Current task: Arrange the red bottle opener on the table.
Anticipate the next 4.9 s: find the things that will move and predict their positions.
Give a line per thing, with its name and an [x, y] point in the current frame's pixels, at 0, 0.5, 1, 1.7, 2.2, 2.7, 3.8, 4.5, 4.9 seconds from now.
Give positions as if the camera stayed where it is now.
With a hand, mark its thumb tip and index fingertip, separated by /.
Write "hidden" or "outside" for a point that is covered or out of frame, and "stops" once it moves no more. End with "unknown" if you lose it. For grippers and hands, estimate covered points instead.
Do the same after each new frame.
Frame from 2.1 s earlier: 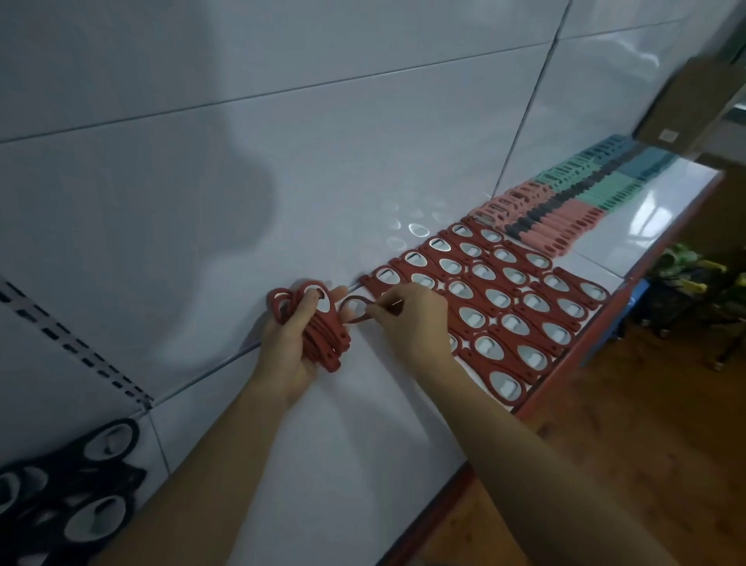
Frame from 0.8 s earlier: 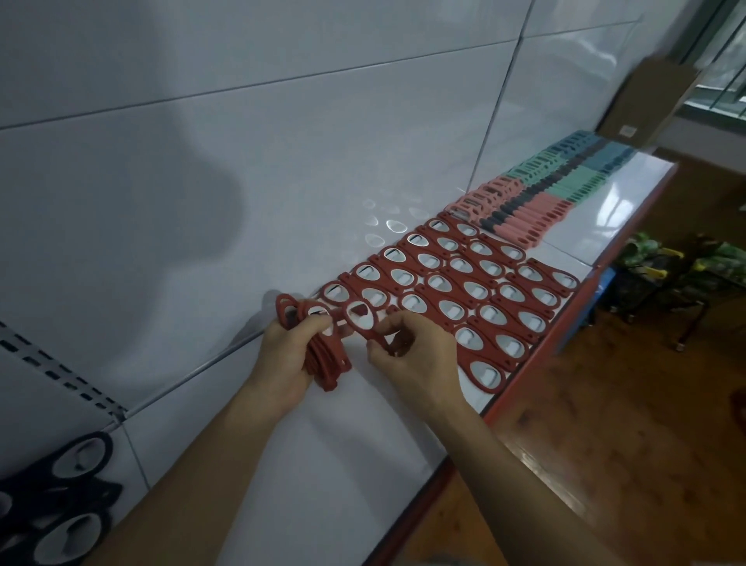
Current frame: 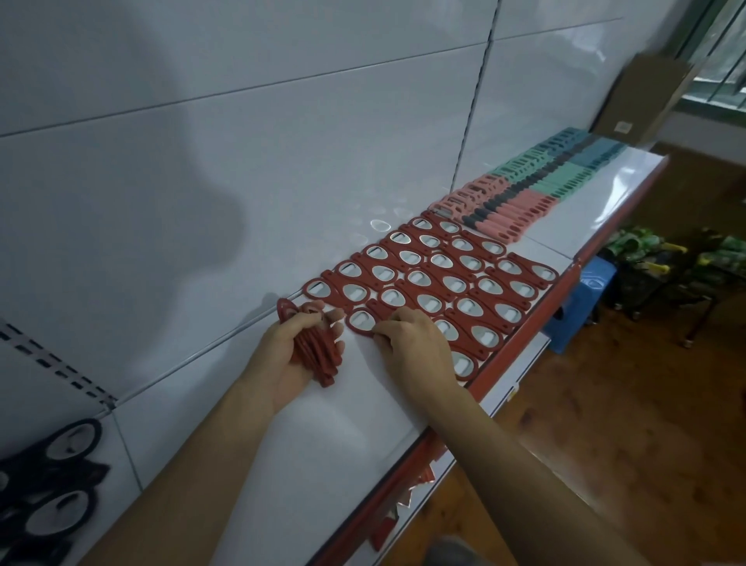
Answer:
bunch of red bottle openers: [312, 343] [311, 347] [324, 350] [345, 361] [325, 349] [253, 340] [260, 342] [286, 349] [302, 352]
red bottle opener: hidden [332, 321] [421, 352] [424, 362] hidden hidden [421, 362] stops
red bottle opener: hidden hidden hidden hidden [350, 324] [319, 298] [309, 316] [308, 311] [308, 308]
red bottle opener: hidden hidden hidden hidden hidden hidden hidden [301, 321] [381, 318]
left hand: [325, 318]/[329, 306] [324, 322]/[336, 308] [333, 310]/[350, 313] [360, 324]/[373, 323] [347, 326]/[352, 313] [257, 306]/[266, 299] [262, 322]/[266, 302] [294, 317]/[300, 307] [301, 310]/[318, 312]
right hand: [382, 328]/[372, 326] [342, 345]/[342, 334] [429, 370]/[425, 353] [435, 370]/[432, 359] [349, 354]/[361, 343] [329, 317]/[328, 300] [320, 330]/[314, 326] [306, 336]/[313, 318] [384, 331]/[392, 304]

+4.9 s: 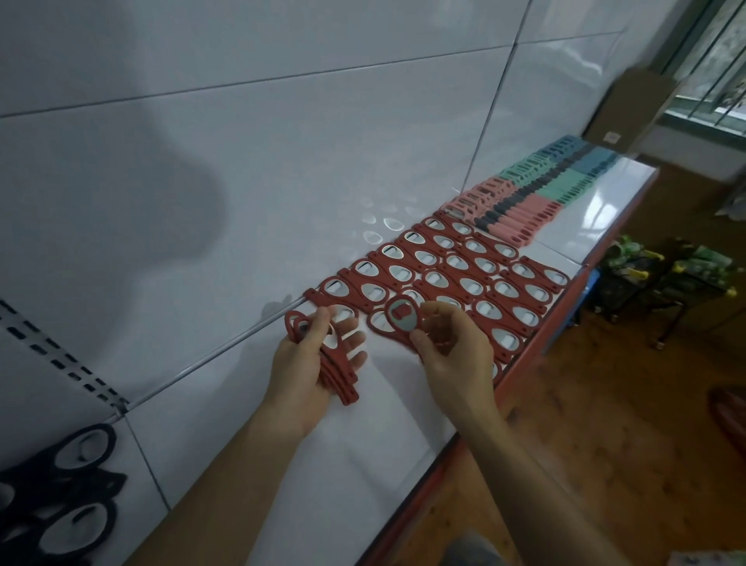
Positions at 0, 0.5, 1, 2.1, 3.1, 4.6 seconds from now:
bunch of red bottle openers: [328, 354] [326, 358] [324, 358] [350, 366] [386, 365] [375, 356]
red bottle opener: [409, 320] [380, 359] [375, 347] hidden [392, 350] [392, 350]
red bottle opener: hidden hidden hidden [389, 355] [428, 395] [423, 372]
left hand: [328, 310]/[343, 311] [337, 326]/[340, 313] [328, 330]/[334, 313] [376, 324]/[381, 320] [389, 380]/[386, 342] [390, 363]/[384, 331]
right hand: [412, 333]/[420, 306] [392, 365]/[376, 358] [385, 366]/[371, 357] [393, 352]/[395, 325] [457, 383]/[456, 376] [430, 379]/[427, 373]

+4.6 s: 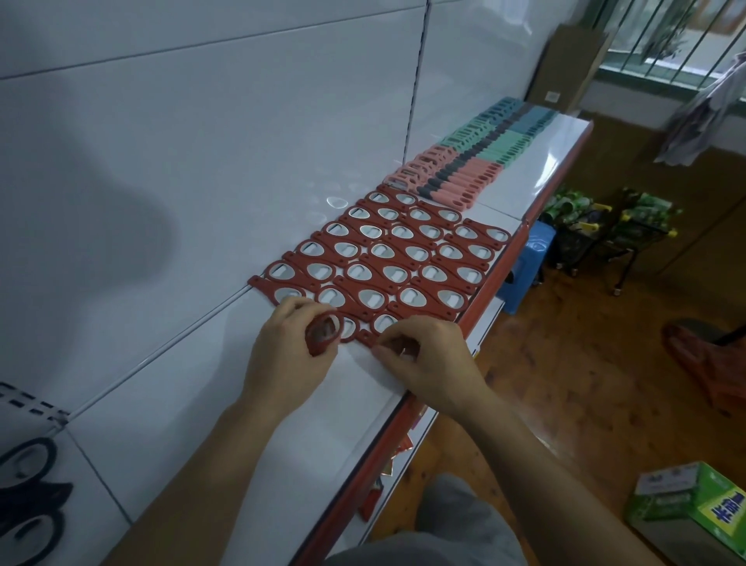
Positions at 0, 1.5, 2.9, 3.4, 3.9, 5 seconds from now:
bunch of red bottle openers: [322, 331] [189, 311] [253, 306] [274, 316] [231, 305] [314, 338]
red bottle opener: [375, 341] [385, 353] stops
red bottle opener: hidden hidden [318, 317] [312, 337] [311, 331] hidden
left hand: [337, 336]/[328, 306] [197, 293]/[209, 284] [251, 301]/[262, 298] [271, 324]/[271, 307] [235, 280]/[264, 280] [327, 341]/[316, 323]
right hand: [376, 345]/[374, 340] [258, 322]/[254, 321] [309, 329]/[308, 315] [312, 338]/[309, 335] [307, 326]/[306, 315] [364, 377]/[366, 362]

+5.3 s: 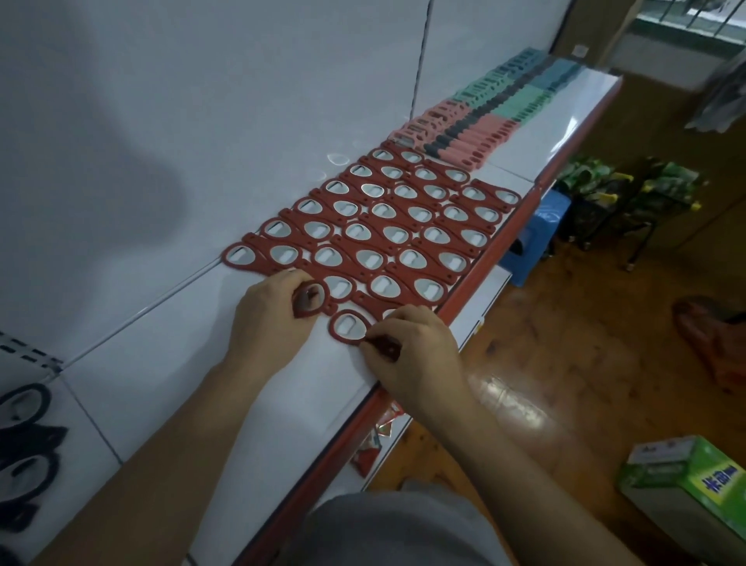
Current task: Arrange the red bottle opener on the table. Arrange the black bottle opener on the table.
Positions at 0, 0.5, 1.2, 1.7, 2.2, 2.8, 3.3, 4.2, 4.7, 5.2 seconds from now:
bunch of red bottle openers: [308, 299] [308, 302] [268, 317] [193, 295] [161, 295] [194, 315] [234, 305] hidden hidden hidden
red bottle opener: [359, 331] [362, 322] [378, 317] stops
red bottle opener: hidden hidden [288, 306] [238, 282] [218, 278] [223, 299] [229, 293] [240, 282] stops
bunch of black bottle openers: [23, 455] [23, 455] [23, 455] [23, 455] [23, 455] [23, 455] [23, 455] [23, 455] [23, 455] outside
left hand: [322, 301]/[312, 287] [323, 305]/[317, 292] [288, 314]/[287, 302] [212, 277]/[223, 290] [178, 282]/[186, 289] [208, 315]/[201, 309] [240, 315]/[231, 292] [174, 363]/[167, 317] outside outside
right hand: [365, 343]/[364, 329] [371, 332]/[367, 328] [303, 306]/[311, 285] [254, 304]/[251, 297] [221, 292]/[231, 259] [221, 298]/[219, 281] [278, 310]/[268, 306] [249, 336]/[239, 322] outside outside

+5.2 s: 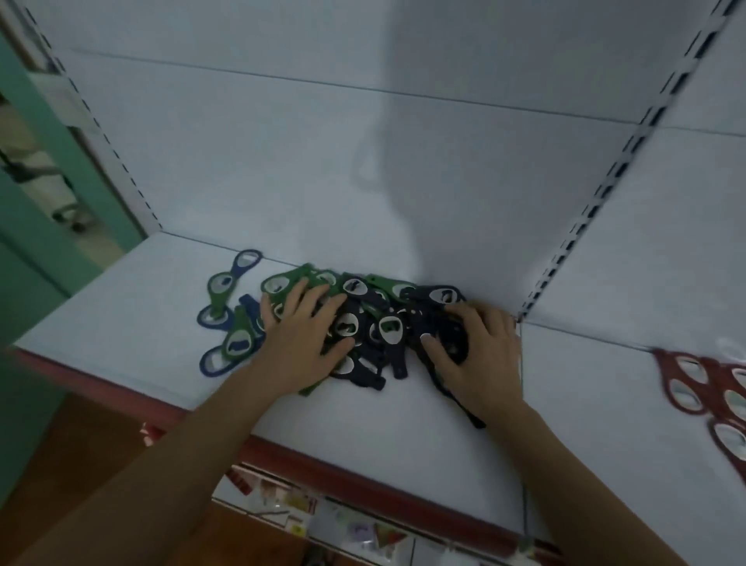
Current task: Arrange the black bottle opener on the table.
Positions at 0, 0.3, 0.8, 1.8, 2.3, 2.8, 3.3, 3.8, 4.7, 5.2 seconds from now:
bunch of red bottle openers: hidden hidden hidden hidden hidden [401, 292] [392, 271] [365, 278] [383, 300] [472, 309]
red bottle opener: hidden hidden hidden hidden [432, 329] [438, 328] [446, 276] [379, 288] hidden hidden
red bottle opener: hidden [452, 298] [452, 298] [452, 298] [452, 298] [452, 298] [454, 302] [455, 306] [483, 320] [504, 330]
bunch of black bottle openers: [390, 330] [401, 326] [396, 309] [404, 351] [416, 364] [416, 364] [416, 364] [416, 364] [412, 366] [452, 339]
left hand: [351, 335]/[342, 296] [391, 353]/[397, 292] [363, 321]/[366, 299] [404, 301]/[418, 301] [400, 334]/[431, 315] [414, 313]/[384, 297] [421, 265]/[410, 260] [371, 262]/[381, 244] [391, 309]/[423, 281] [499, 318]/[498, 327]
right hand: [425, 336]/[448, 303] [381, 333]/[420, 286] [401, 323]/[415, 292] [425, 324]/[433, 316] [485, 330]/[463, 321] [462, 328]/[459, 315] [463, 300]/[462, 296] [462, 317]/[471, 303] [415, 357]/[433, 351] [546, 342]/[533, 333]

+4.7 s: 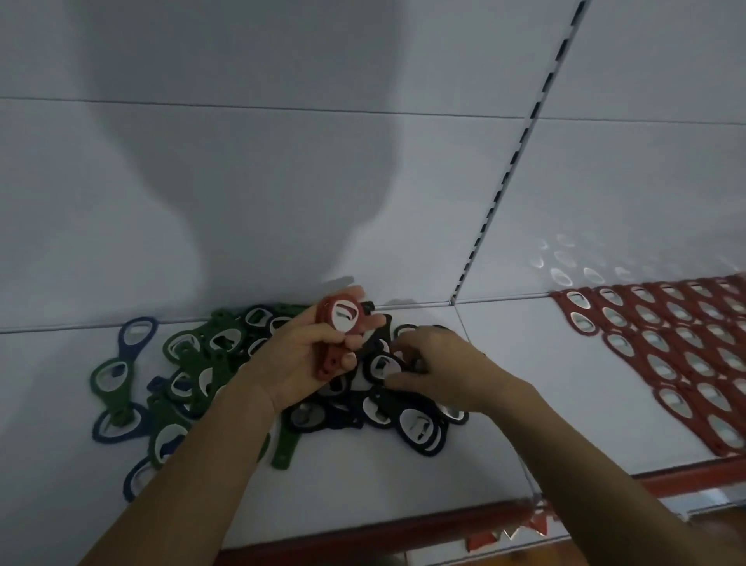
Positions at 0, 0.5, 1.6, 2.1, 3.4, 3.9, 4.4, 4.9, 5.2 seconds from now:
bunch of red bottle openers: [338, 331] [426, 311] [574, 343] [574, 344] [605, 363] [604, 389] [605, 389] [606, 390] [607, 384]
red bottle opener: hidden hidden hidden hidden [730, 407] [667, 425] [661, 419] [664, 412] [672, 412]
red bottle opener: [436, 319] [465, 324] [619, 366] [617, 359] [630, 370] stops
bunch of black bottle openers: [382, 385] [409, 342] stops
left hand: [350, 338]/[371, 298] [454, 313]/[454, 320] [569, 353]/[583, 324] [570, 356]/[583, 325] [607, 363]/[624, 354] [596, 387]/[628, 373] [595, 387]/[628, 374] [598, 389]/[632, 373] [607, 382]/[633, 369]
right hand: [386, 377]/[398, 362] [497, 320]/[483, 315] [629, 384]/[619, 377] [619, 379]/[619, 365] [731, 394]/outside [676, 414]/[710, 428] [661, 421]/[666, 414] [669, 416]/[674, 413] [673, 412]/[683, 410]

